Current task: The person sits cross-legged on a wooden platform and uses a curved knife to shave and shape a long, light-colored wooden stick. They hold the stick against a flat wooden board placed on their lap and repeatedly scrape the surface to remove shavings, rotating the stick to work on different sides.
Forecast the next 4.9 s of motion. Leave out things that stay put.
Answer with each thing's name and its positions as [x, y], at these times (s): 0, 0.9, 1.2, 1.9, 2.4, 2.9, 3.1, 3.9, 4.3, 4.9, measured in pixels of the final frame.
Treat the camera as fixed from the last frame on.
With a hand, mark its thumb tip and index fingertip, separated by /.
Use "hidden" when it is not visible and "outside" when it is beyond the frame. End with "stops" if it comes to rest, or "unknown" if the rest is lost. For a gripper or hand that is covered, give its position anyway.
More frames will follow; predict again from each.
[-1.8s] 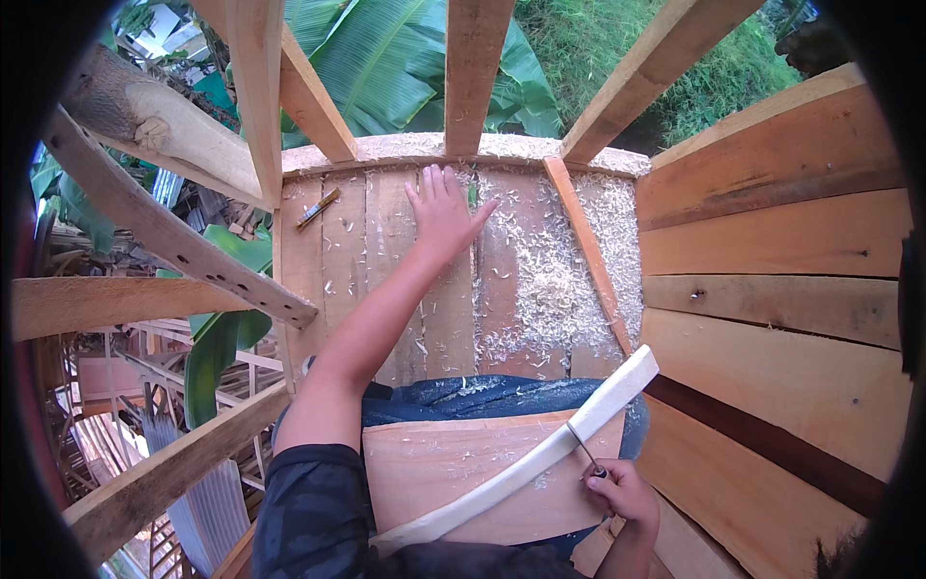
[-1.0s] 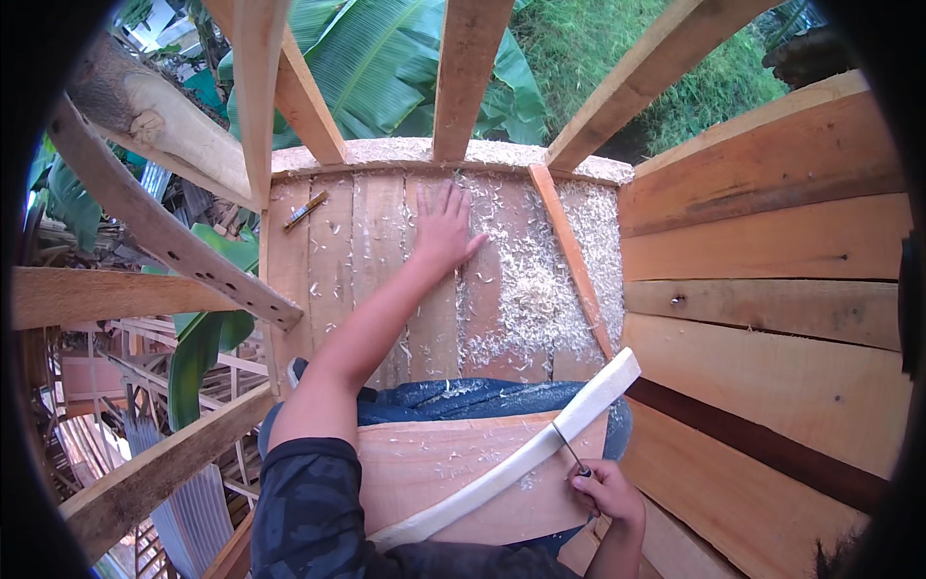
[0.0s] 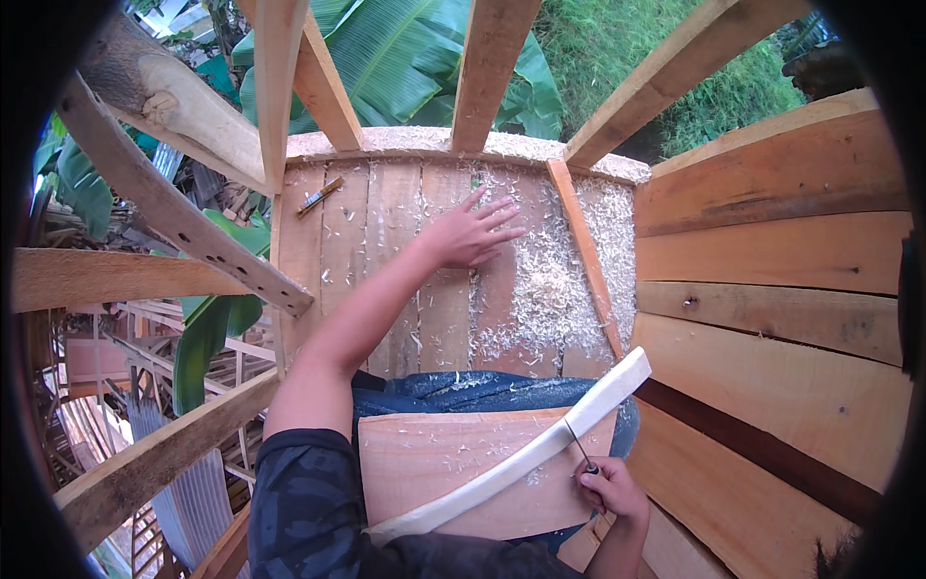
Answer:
curved knife: [582, 449] [586, 452] [584, 452] [576, 451] [566, 454] [560, 443] [553, 447] [551, 452] [558, 451] [569, 452]
left hand: [502, 251]/[525, 226] [519, 248]/[524, 208] [508, 256]/[517, 215] [481, 220]/[470, 172] [497, 223]/[497, 181] [515, 262]/[519, 217] [524, 226]/[525, 186] [492, 241]/[488, 196] [499, 266]/[509, 224] [491, 370]/[529, 339]
right hand: [579, 475]/[579, 485] [581, 477]/[581, 486] [581, 477]/[579, 485] [576, 479]/[577, 490] [571, 482]/[570, 489] [564, 477]/[567, 481] [561, 482]/[563, 482] [560, 486]/[563, 485] [561, 484]/[564, 482] [568, 484]/[570, 486]

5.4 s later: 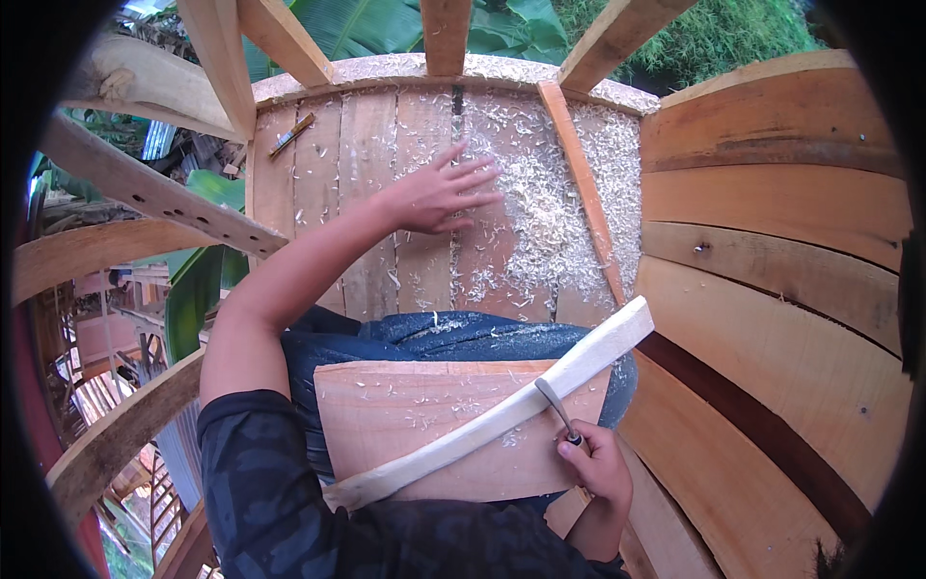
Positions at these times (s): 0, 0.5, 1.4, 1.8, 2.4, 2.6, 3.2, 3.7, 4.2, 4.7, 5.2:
long pale wooden stick: [498, 418] [498, 418] [498, 418] [498, 418] [498, 418] [498, 418] [481, 404] [489, 409] [491, 405] [493, 402] [472, 398]
curved knife: [560, 408] [563, 406] [565, 407] [566, 408] [551, 383] [547, 395] [522, 421] [587, 388] [598, 381] [597, 371] [550, 400]
left hand: [473, 226]/[503, 195] [420, 178]/[435, 133] [451, 219]/[474, 170] [450, 218]/[474, 179] [398, 300]/[425, 236] [388, 464]/[378, 415] [368, 511]/[339, 499] [369, 514]/[352, 505] [368, 513]/[349, 507] [368, 512]/[351, 506] [345, 506]/[333, 511]
right hand: [557, 446]/[561, 450] [559, 445]/[562, 450] [561, 443]/[565, 450] [561, 445]/[564, 452] [549, 433]/[552, 438] [547, 442]/[552, 440] [532, 458]/[553, 461] [580, 432]/[596, 447] [587, 425]/[603, 440] [590, 416]/[608, 431] [556, 444]/[584, 456]

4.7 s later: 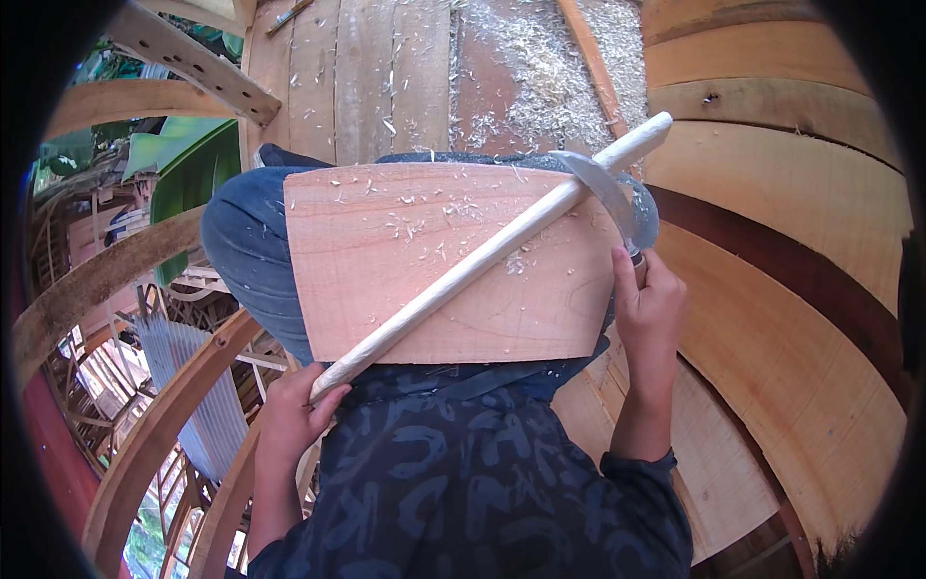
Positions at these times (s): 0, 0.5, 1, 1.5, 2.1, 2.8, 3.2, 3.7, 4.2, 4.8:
long pale wooden stick: [496, 248] [472, 240] [455, 236] [457, 236] [453, 237] [449, 235] [454, 236] [460, 247] stops
curved knife: [613, 200] [563, 228] [493, 260] [495, 253] [596, 173] [569, 170] [475, 248] [603, 169] [619, 181] [515, 228]
left hand: [348, 389]/[328, 384] [321, 382]/[307, 389] [323, 390]/[317, 378] [324, 390]/[319, 378] [321, 382]/[316, 380] [324, 387]/[314, 389] [325, 389]/[315, 385] [333, 390]/[323, 383] [337, 391]/[328, 377] [354, 371]/[339, 366]
right hand: [610, 251]/[631, 279] [574, 281]/[606, 304] [520, 296]/[557, 307] [521, 300]/[559, 309] [595, 228]/[618, 258] [574, 230]/[604, 254] [503, 290]/[544, 298] [599, 233]/[621, 267] [614, 235]/[633, 271] [535, 268]/[565, 291]

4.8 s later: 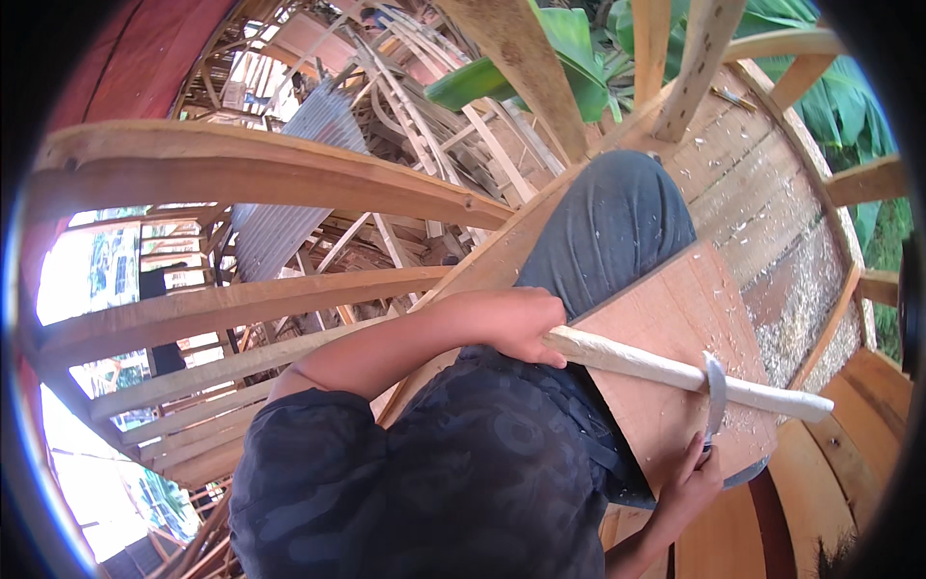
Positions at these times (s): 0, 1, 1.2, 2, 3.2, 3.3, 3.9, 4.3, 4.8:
curved knife: [716, 398] [710, 395] [708, 389] [697, 389] [719, 411] [699, 404] [786, 450] [710, 403] [703, 404]
left hand: [558, 361]/[540, 341] [559, 361]/[534, 334] [563, 361]/[539, 335] [548, 357]/[528, 336] [523, 362]/[520, 342] [522, 362]/[520, 341] [511, 359]/[519, 344] stops
right hand: [704, 430]/[693, 457] [701, 429]/[691, 453] [688, 421]/[683, 446] [683, 429]/[680, 452] [705, 448]/[700, 468] [694, 444]/[692, 465] [757, 464]/[739, 488] [710, 436]/[710, 459] [708, 440]/[710, 464]

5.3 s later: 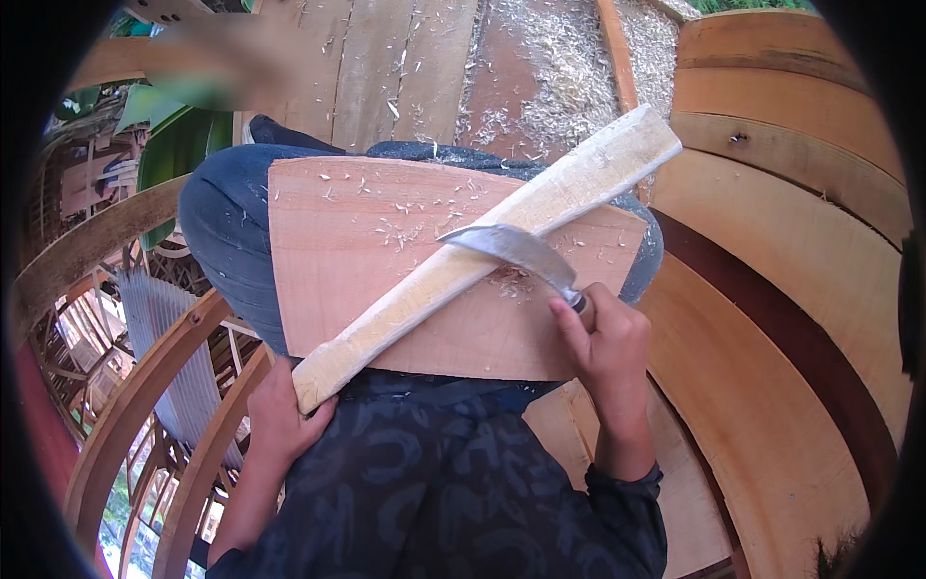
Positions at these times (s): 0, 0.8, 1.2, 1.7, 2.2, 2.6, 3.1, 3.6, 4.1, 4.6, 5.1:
long pale wooden stick: [486, 243] [471, 226] [483, 230] [481, 246] [457, 257] [468, 256] [473, 254] [462, 254] [485, 223] [480, 231] [465, 253]
curved knife: [530, 253] [523, 259] [572, 226] [578, 215] [588, 207] [672, 189] [530, 255] [648, 193] [609, 215] [558, 234] [490, 285]
left hand: [329, 396]/[297, 371] [338, 399]/[305, 360] [352, 395]/[315, 372] [353, 397]/[315, 374] [361, 388]/[323, 361] [363, 389]/[327, 360] [369, 390]/[329, 366] [360, 389]/[324, 364] [350, 391]/[317, 367] [342, 397]/[316, 367] [360, 417]/[356, 399]
right hand: [564, 291]/[593, 306] [549, 301]/[592, 320] [592, 260]/[626, 286] [601, 256]/[629, 291] [599, 253]/[618, 278] [642, 240]/[651, 274] [560, 284]/[593, 307] [618, 253]/[634, 282] [617, 268]/[639, 301] [582, 275]/[613, 300] [513, 327]/[541, 320]

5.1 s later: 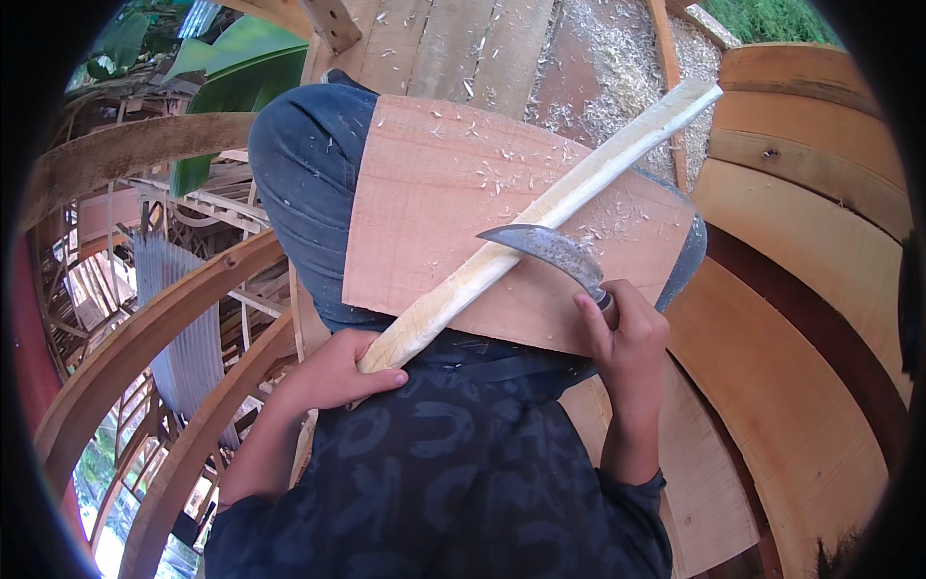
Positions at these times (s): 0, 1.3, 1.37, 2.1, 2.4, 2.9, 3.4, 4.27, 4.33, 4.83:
long pale wooden stick: [532, 224] [516, 230] [514, 229] [523, 225] [527, 224] [530, 208] [526, 220] [522, 184] [524, 181] [518, 193]
curved knife: [560, 252] [512, 271] [519, 262] [535, 242] [700, 187] [649, 157] [548, 218] [719, 142] [726, 144] [677, 119]
left hand: [405, 378]/[399, 363] [384, 339]/[380, 367] [381, 335]/[380, 367] [369, 327]/[378, 370] [366, 328]/[378, 372] [353, 309]/[367, 366] [351, 311]/[364, 367] [338, 307]/[356, 358] [338, 309]/[356, 356] [348, 314]/[360, 355]
right hand: [580, 293]/[604, 290] [530, 296]/[580, 313] [534, 287]/[586, 304] [559, 262]/[608, 283] [679, 223]/[696, 264] [652, 201]/[680, 241] [562, 244]/[621, 267] [680, 168]/[695, 216] [720, 167]/[719, 221] [687, 145]/[695, 190]

